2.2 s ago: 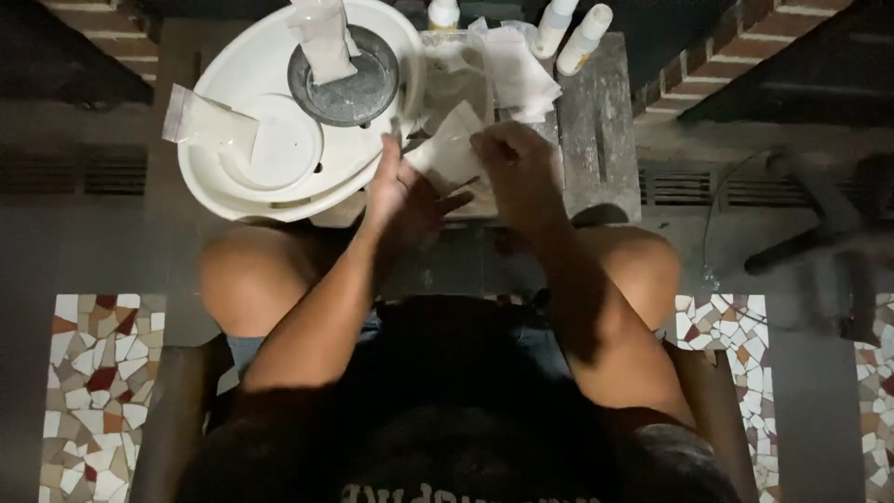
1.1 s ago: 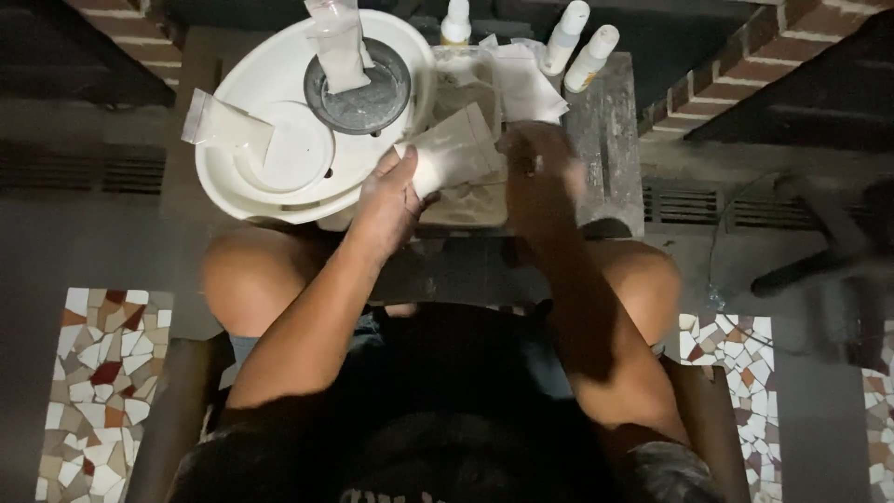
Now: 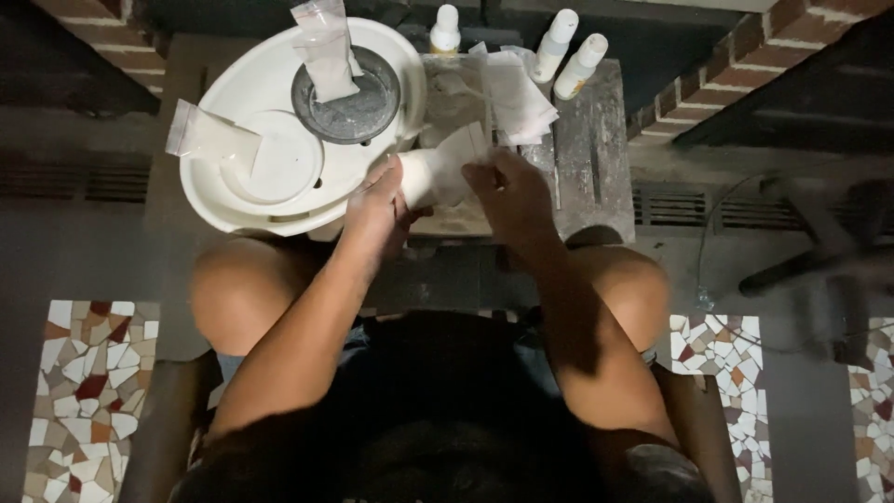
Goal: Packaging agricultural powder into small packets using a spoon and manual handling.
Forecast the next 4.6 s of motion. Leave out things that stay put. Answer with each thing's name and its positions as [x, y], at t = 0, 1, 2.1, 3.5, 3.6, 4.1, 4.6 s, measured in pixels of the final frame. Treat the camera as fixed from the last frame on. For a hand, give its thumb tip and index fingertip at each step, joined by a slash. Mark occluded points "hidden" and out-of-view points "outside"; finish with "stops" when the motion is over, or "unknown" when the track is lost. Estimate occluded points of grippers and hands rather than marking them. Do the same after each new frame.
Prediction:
left hand: [389, 159]/[400, 173] [411, 160]/[413, 154] [386, 160]/[400, 163] [411, 149]/[418, 150] [407, 150]/[414, 153] [396, 150]/[411, 159] [418, 171]/[408, 169]
right hand: [472, 167]/[480, 172] [521, 136]/[516, 137] [476, 161]/[481, 145] [470, 160]/[485, 136] [467, 161]/[482, 145] [462, 174]/[478, 185] [481, 159]/[488, 166]

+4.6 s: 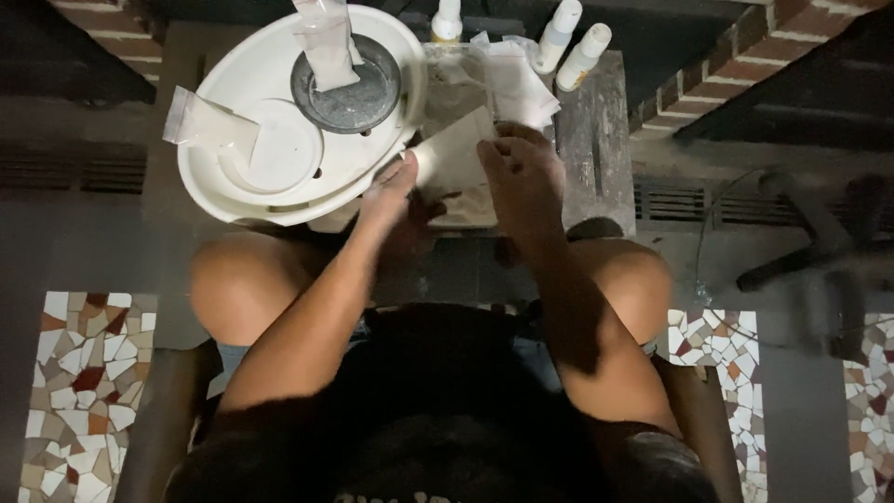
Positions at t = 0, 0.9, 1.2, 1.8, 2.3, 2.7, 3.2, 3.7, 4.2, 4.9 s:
small clear zip bag of white powder: [453, 155] [437, 161] [409, 135] [393, 131] [392, 130] [388, 135] [392, 140] [406, 149] [417, 149] [376, 127]
metal spoon: [489, 178] [489, 178] [489, 178] [470, 174] [463, 166] [487, 158] [536, 129] [530, 134] [510, 142] [524, 131]
left hand: [416, 159]/[406, 158] [393, 147]/[406, 149] [363, 128]/[387, 131] [354, 130]/[378, 130] [350, 128]/[372, 130] [344, 127]/[369, 129] [348, 131]/[368, 131] [363, 132]/[386, 136] [366, 134]/[394, 137] [330, 126]/[352, 122]
right hand: [479, 144]/[486, 152] [477, 153]/[477, 152] [502, 174]/[519, 155] [464, 165]/[465, 164] [473, 157]/[465, 172] [517, 135]/[497, 148] [600, 112]/[579, 122] [579, 112]/[559, 119] [544, 127]/[519, 133] [582, 120]/[564, 124]

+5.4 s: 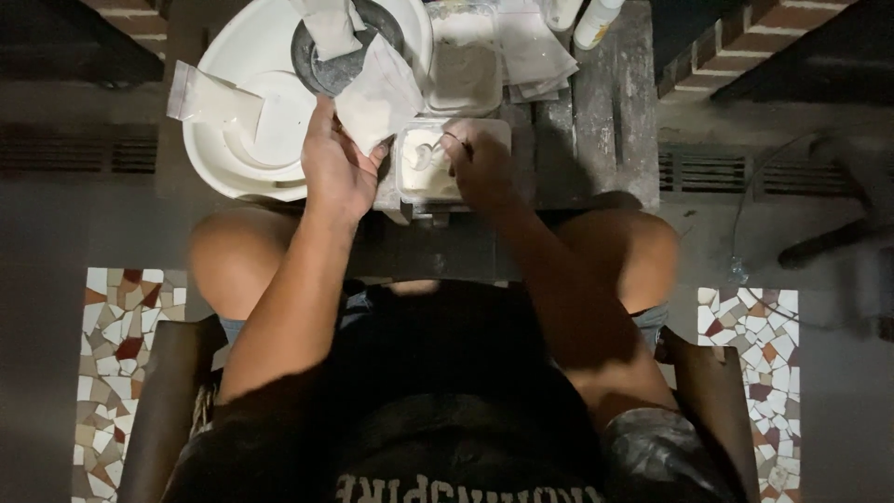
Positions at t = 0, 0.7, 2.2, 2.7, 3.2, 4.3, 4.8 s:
small clear zip bag of white powder: [377, 95] [381, 96] [387, 102] [393, 110] [409, 120] [399, 108] [397, 116]
metal spoon: [441, 147] [453, 138] [468, 130] [511, 91] [516, 94] [495, 139] [498, 139]
left hand: [325, 94]/[356, 89] [332, 93]/[356, 91] [337, 92]/[365, 92] [341, 99]/[367, 97] [355, 102]/[388, 106] [341, 93]/[377, 102] [333, 108]/[370, 111]
right hand: [448, 137]/[448, 149] [466, 133]/[456, 138] [482, 116]/[477, 129] [574, 80]/[568, 90] [564, 77]/[545, 91] [503, 136]/[506, 142] [522, 138]/[515, 147]

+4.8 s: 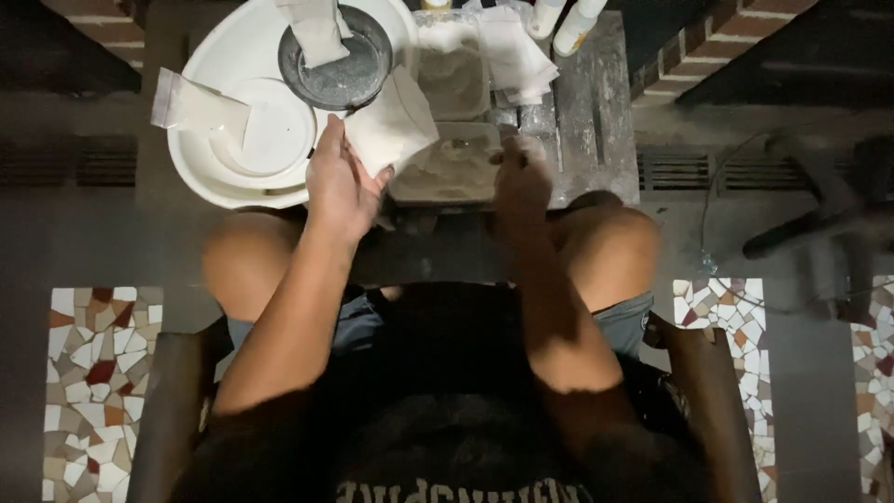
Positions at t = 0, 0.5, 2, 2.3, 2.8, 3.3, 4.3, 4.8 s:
small clear zip bag of white powder: [391, 124] [392, 151] [418, 160] [418, 159] [409, 156] [400, 141] [401, 137] [370, 122]
metal spoon: [486, 145] [513, 147] [464, 159] [463, 162] [472, 148] [507, 143] [469, 156] [470, 158]
left hand: [328, 117]/[364, 120] [342, 150]/[362, 157] [365, 140]/[393, 147] [358, 124]/[383, 132] [361, 137]/[387, 141] [353, 126]/[384, 126] [347, 118]/[385, 109] [314, 104]/[351, 108]
right hand: [509, 144]/[502, 153] [548, 145]/[538, 154] [485, 160]/[474, 161] [491, 159]/[480, 165] [506, 155]/[494, 159] [530, 142]/[522, 145] [479, 136]/[477, 161] [474, 146]/[465, 169]

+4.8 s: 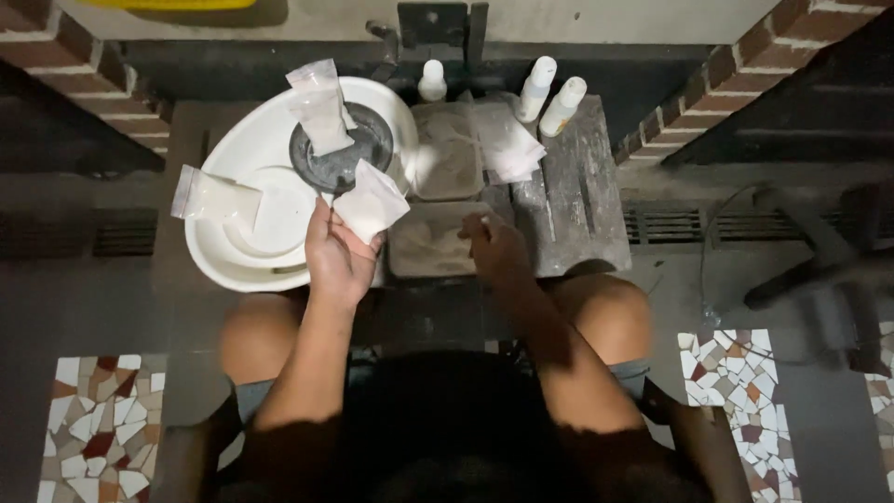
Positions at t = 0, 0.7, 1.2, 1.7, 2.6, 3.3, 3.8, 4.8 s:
small clear zip bag of white powder: [370, 203] [399, 219] [408, 224] [421, 225] [391, 219] [382, 215] [395, 223] [402, 225]
metal spoon: [467, 228] [498, 205] [493, 209] [473, 234] [486, 225] [464, 221] [495, 209] [493, 208]
left hand: [319, 189]/[353, 191] [349, 204]/[380, 215] [361, 205]/[394, 215] [370, 210]/[403, 214] [345, 212]/[380, 215] [334, 213]/[368, 214] [348, 215]/[379, 219] [355, 214]/[388, 218]
right hand: [469, 218]/[462, 238] [546, 198]/[534, 208] [531, 204]/[520, 208] [489, 226]/[479, 227] [498, 220]/[497, 222] [485, 217]/[482, 216] [534, 205]/[523, 209] [527, 211]/[518, 213]

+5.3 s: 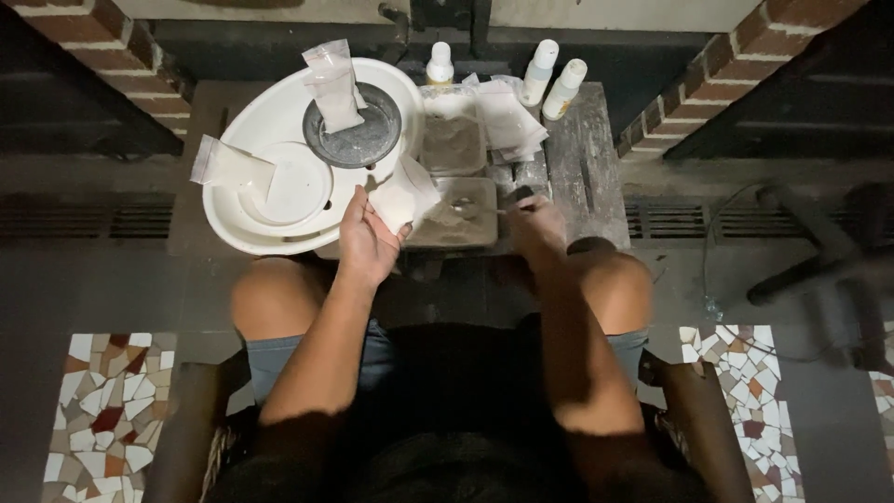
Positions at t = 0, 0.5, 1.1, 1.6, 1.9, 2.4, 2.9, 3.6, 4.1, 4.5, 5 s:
small clear zip bag of white powder: [404, 194] [420, 203] [428, 201] [441, 193] [447, 186] [443, 203] [438, 189] [435, 195] [430, 200] stops
left hand: [359, 181]/[391, 185] [381, 181]/[406, 186] [399, 194]/[403, 191] [440, 223]/[429, 195] [438, 223]/[432, 209] [414, 200]/[422, 194] [422, 199]/[430, 196] [402, 197]/[412, 194] [399, 197]/[407, 196] [400, 191]/[408, 190] [393, 195]/[402, 198]
right hand: [515, 210]/[515, 214] [447, 212]/[452, 201] [450, 205]/[455, 201] [466, 193]/[469, 196] [465, 188]/[468, 194] [452, 194]/[457, 194] [468, 190]/[472, 192] [464, 190]/[473, 190] [450, 198]/[461, 190] [454, 192]/[460, 188] [443, 200]/[457, 197]

